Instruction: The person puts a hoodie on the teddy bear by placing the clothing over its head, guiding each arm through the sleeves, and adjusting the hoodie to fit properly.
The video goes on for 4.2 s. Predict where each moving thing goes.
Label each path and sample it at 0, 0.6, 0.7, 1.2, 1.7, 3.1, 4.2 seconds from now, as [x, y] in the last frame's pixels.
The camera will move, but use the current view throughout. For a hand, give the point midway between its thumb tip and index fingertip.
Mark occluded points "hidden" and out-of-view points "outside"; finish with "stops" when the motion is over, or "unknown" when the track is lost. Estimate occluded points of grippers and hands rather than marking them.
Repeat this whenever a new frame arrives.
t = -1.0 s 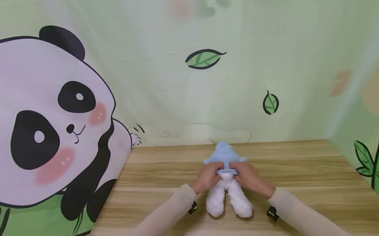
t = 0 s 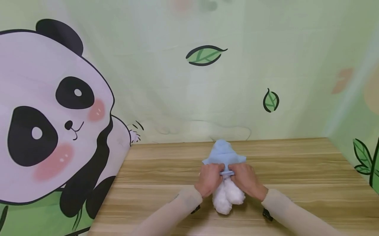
left hand: [214, 170] [216, 166] [216, 166] [216, 171] [217, 172] [215, 165] [218, 147]
right hand: [230, 171] [227, 167] [228, 167] [229, 171] [226, 173] [231, 167] [224, 145]

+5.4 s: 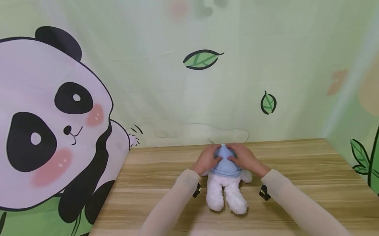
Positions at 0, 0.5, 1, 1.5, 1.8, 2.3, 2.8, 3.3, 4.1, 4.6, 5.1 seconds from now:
left hand: [217, 148] [217, 152] [217, 152] [218, 152] [218, 152] [217, 154] [217, 153] [216, 154] [215, 156] [214, 164] [213, 173]
right hand: [222, 149] [222, 152] [222, 153] [222, 152] [222, 153] [223, 154] [223, 153] [223, 154] [224, 157] [222, 165] [226, 173]

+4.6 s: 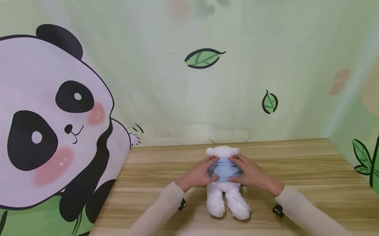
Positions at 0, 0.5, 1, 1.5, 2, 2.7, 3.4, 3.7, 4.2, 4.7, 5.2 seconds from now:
white teddy bear: [225, 185] [226, 183] [226, 180] [227, 180] [227, 180] [227, 183] [224, 179] [224, 178] [221, 170] [221, 168] [225, 168]
light blue hoodie: [224, 169] [225, 167] [226, 165] [227, 165] [227, 165] [227, 168] [222, 163] [221, 162] [226, 155] [230, 152] [222, 152]
left hand: [215, 163] [214, 172] [214, 171] [215, 171] [215, 172] [216, 180] [201, 168] [202, 166] [203, 155] [214, 158] [210, 161]
right hand: [223, 165] [227, 172] [227, 172] [228, 173] [228, 174] [232, 180] [222, 161] [220, 161] [226, 155] [227, 156] [231, 151]

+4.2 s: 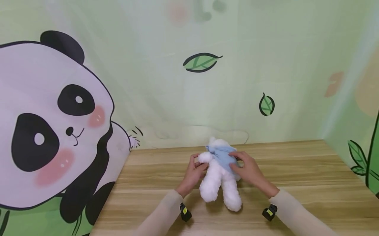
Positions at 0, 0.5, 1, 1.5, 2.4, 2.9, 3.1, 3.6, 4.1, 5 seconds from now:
white teddy bear: [219, 172] [220, 169] [224, 169] [226, 173] [226, 173] [226, 173] [226, 172] [226, 174] [226, 174] [232, 177]
light blue hoodie: [224, 157] [228, 153] [221, 153] [223, 156] [223, 157] [223, 158] [224, 159] [224, 161] [225, 162] [232, 165]
left hand: [202, 156] [212, 160] [208, 163] [211, 164] [215, 163] [216, 167] [216, 167] [216, 168] [217, 168] [223, 168]
right hand: [224, 156] [225, 158] [229, 153] [231, 158] [228, 155] [224, 161] [225, 162] [224, 166] [226, 166] [235, 167]

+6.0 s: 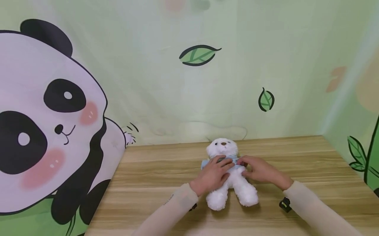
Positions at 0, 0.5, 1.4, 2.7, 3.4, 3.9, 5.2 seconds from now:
right hand: [233, 165] [231, 165] [230, 163] [231, 161] [233, 163] [240, 161] [234, 160]

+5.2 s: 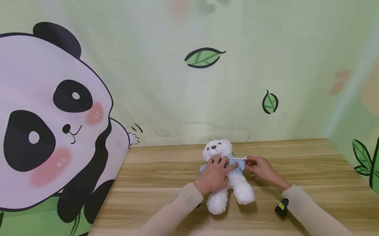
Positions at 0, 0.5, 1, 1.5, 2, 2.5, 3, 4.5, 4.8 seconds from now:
light blue hoodie: [232, 164] [232, 164] [234, 165] [233, 164] [234, 165] [234, 164] [228, 164] [224, 165] [222, 166]
left hand: [227, 165] [228, 165] [227, 167] [229, 165] [228, 168] [228, 165] [219, 159] [212, 166] [211, 167]
right hand: [237, 161] [240, 161] [242, 159] [239, 160] [243, 158] [247, 155] [228, 165] [225, 167] [223, 169]

